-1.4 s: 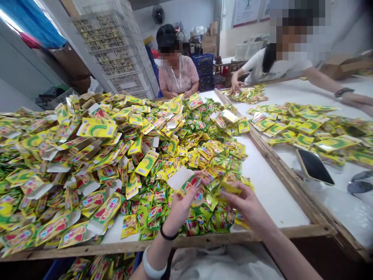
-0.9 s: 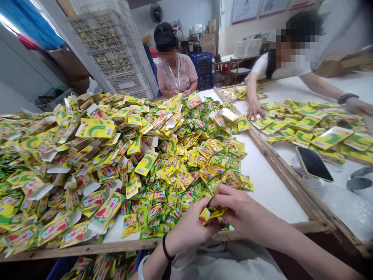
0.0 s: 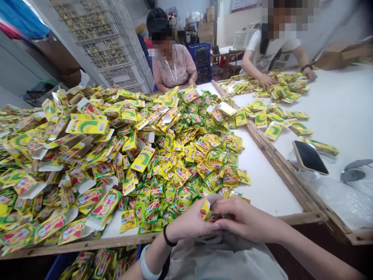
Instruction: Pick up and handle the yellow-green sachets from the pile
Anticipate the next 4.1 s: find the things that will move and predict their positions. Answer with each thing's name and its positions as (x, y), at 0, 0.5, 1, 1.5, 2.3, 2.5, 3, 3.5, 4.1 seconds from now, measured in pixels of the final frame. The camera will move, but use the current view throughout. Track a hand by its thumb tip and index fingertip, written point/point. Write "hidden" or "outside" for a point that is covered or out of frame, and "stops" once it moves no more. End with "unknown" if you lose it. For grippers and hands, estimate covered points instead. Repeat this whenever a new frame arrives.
yellow carton: (207, 211) (213, 211) (246, 142) (245, 124) stops
yellow-green sachets: hidden hidden (239, 206) (241, 193) (219, 192) (210, 186) (225, 185) (242, 178) (241, 181)
yellow carton: hidden hidden hidden hidden hidden hidden hidden (204, 149) (198, 176)
left hand: (225, 234)/(227, 204) (212, 199)/(229, 206) (197, 189)/(197, 175) (213, 209)/(213, 192) (206, 183)/(211, 184) (210, 187)/(214, 185) (184, 125)/(176, 116) (202, 156)/(206, 132) (212, 183)/(211, 172)
right hand: (217, 217)/(218, 228) (216, 194)/(216, 195) (261, 148)/(263, 139) (244, 199)/(251, 202) (225, 187)/(229, 189) (218, 188)/(220, 187) (221, 192)/(217, 186) (236, 182)/(229, 172) (236, 183)/(233, 174)

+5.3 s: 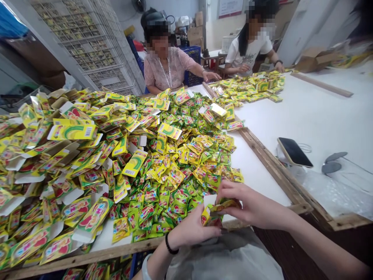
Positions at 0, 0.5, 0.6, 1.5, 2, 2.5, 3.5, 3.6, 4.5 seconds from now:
yellow-green sachets: (223, 206) (215, 215) (215, 214) hidden hidden hidden hidden hidden hidden
yellow carton: (210, 215) (208, 219) (208, 218) (211, 220) (207, 212) (202, 224) (254, 108) stops
yellow-green sachets: hidden hidden hidden hidden hidden hidden (210, 171) (205, 169) (218, 167)
left hand: (224, 235)/(223, 209) (223, 232)/(226, 213) (223, 229)/(224, 210) (225, 242)/(230, 225) (220, 231)/(223, 205) (225, 250)/(219, 195) (198, 165)/(200, 168) (196, 165)/(199, 167) (172, 131)/(176, 124)
right hand: (223, 213)/(219, 213) (222, 216)/(213, 221) (219, 213)/(211, 214) (218, 221)/(215, 224) (216, 216)/(213, 217) (209, 232)/(210, 235) (216, 171)/(216, 175) (209, 169)/(211, 173) (214, 169)/(214, 170)

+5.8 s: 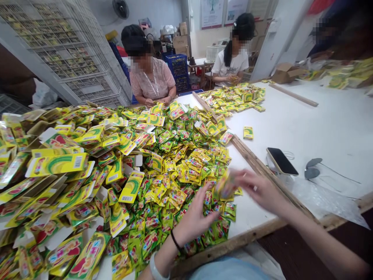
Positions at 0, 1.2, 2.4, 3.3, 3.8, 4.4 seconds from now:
yellow carton: (226, 185) (266, 137) stops
yellow-green sachets: hidden (212, 192) (225, 179) hidden hidden hidden
yellow carton: hidden hidden (184, 182) (210, 210) hidden hidden
left hand: (218, 214)/(211, 186) (205, 195)/(208, 188) (188, 179)/(187, 174) (221, 229)/(212, 187) (188, 175)/(182, 166) (190, 179)/(193, 178)
right hand: (239, 184)/(233, 185) (222, 196)/(224, 197) (221, 182)/(220, 175) (219, 228)/(216, 228) (226, 162)/(230, 156) (203, 178)/(209, 179)

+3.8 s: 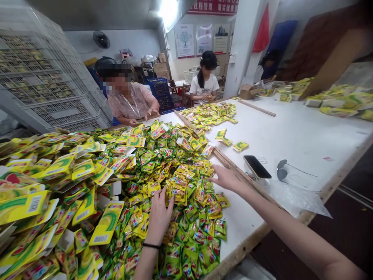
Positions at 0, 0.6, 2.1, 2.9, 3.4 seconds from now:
yellow-green sachets: hidden (182, 205) (182, 218) hidden hidden
yellow carton: hidden hidden (171, 235) (190, 249) (221, 150)
left hand: (172, 195)/(166, 186) (172, 200)/(176, 198) (197, 246)/(189, 235) outside/(213, 229) (178, 233)/(192, 220)
right hand: (209, 176)/(212, 168) (186, 197)/(192, 197) (186, 220)/(177, 226) (205, 265)/(202, 260) (219, 190)/(218, 183)

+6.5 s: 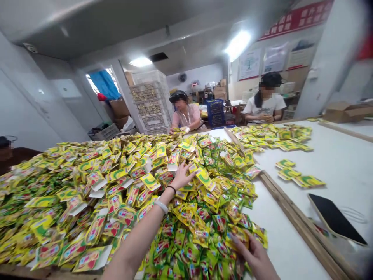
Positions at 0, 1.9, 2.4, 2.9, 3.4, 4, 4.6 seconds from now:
yellow-green sachets: (239, 236) hidden hidden (261, 191) (199, 242) (208, 275) hidden
yellow carton: (192, 169) hidden (202, 216) (191, 207) (199, 244) outside outside
left hand: (195, 172)/(192, 164) (198, 213)/(201, 210) (194, 214)/(198, 210) (195, 204)/(191, 197) (209, 258)/(209, 240) outside/(221, 263) outside/(219, 259)

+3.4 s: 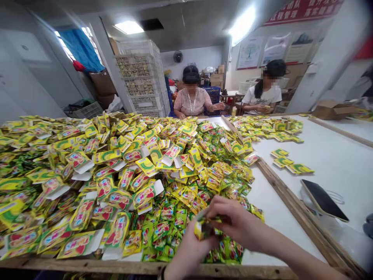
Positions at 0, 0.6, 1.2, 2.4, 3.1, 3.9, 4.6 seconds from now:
yellow-green sachets: (211, 226) (219, 256) hidden hidden hidden hidden hidden
yellow carton: (202, 226) (213, 264) (211, 261) (281, 149) stops
yellow-green sachets: hidden hidden hidden (254, 219) (211, 210) (205, 204) (215, 210)
left hand: (220, 239)/(218, 222) (228, 278)/(230, 243) outside/(226, 239) (203, 210)/(200, 206) (214, 215)/(215, 214) (199, 200)/(203, 196) (153, 198)/(149, 185)
right hand: (214, 226)/(208, 228) (227, 254)/(223, 262) (223, 256)/(222, 273) (254, 225)/(257, 222) (225, 225)/(207, 201) (204, 206)/(202, 208) (217, 215)/(211, 211)

